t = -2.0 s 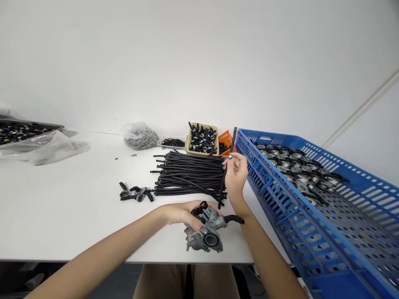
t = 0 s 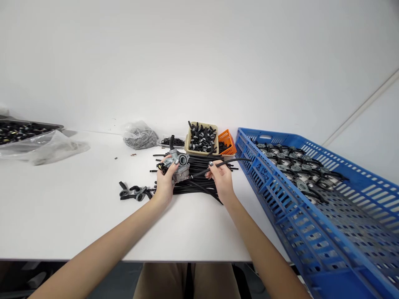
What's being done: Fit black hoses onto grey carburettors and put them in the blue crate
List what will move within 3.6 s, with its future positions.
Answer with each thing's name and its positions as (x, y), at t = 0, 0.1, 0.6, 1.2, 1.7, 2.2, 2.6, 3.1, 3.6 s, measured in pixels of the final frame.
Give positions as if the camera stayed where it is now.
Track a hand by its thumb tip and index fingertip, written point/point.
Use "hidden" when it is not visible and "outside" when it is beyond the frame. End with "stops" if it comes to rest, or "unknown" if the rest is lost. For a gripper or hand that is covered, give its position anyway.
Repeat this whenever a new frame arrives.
long black hose: (220, 164) (222, 165) (224, 172) (238, 194) (223, 170) (207, 159) (199, 157) (201, 160) (198, 178)
left hand: (178, 162)/(174, 156) (178, 162)/(174, 157) (179, 163)/(174, 157) (179, 167)/(171, 159) (179, 162)/(176, 159) (180, 163)/(173, 157) (179, 163)/(178, 158) (171, 159)/(178, 157) (170, 159)/(181, 159)
right hand: (209, 163)/(210, 167) (202, 168)/(203, 171) (196, 174)/(193, 182) (191, 180)/(182, 174) (190, 175)/(192, 173) (193, 170)/(221, 158) (192, 176)/(200, 155) (193, 175)/(204, 154) (189, 179)/(193, 158)

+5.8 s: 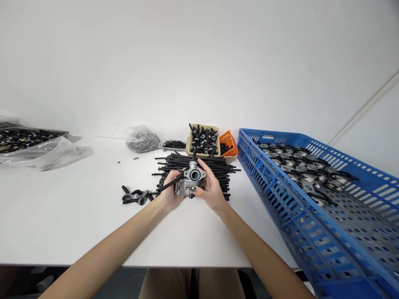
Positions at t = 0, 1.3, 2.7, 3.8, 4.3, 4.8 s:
grey carburettor: (191, 179) (192, 179) (179, 169) (181, 171) (182, 171) (185, 174)
long black hose: (175, 180) (178, 189) (186, 182) (190, 179) (190, 177) (187, 179)
left hand: (182, 172)/(188, 174) (183, 175)/(189, 175) (181, 174)/(174, 161) (181, 173)/(176, 161) (180, 172)/(177, 161) (175, 166)/(179, 162)
right hand: (190, 189)/(197, 160) (190, 188)/(196, 160) (188, 186)/(190, 187) (192, 183)/(194, 183) (194, 181)/(197, 178) (197, 177)/(200, 167)

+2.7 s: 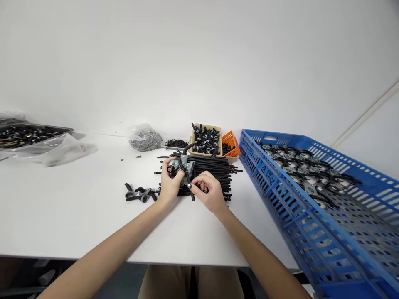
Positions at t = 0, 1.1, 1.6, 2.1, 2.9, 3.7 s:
grey carburettor: (181, 168) (183, 170) (185, 170) (188, 172) (189, 177) (191, 179)
left hand: (184, 172)/(177, 160) (183, 171)/(179, 160) (182, 171)/(180, 160) (177, 165)/(182, 160) (180, 163)/(189, 164) (182, 165)/(188, 165)
right hand: (191, 185)/(192, 186) (194, 182)/(196, 182) (196, 180)/(199, 177) (200, 176)/(202, 166) (201, 175)/(199, 167) (195, 183)/(198, 165)

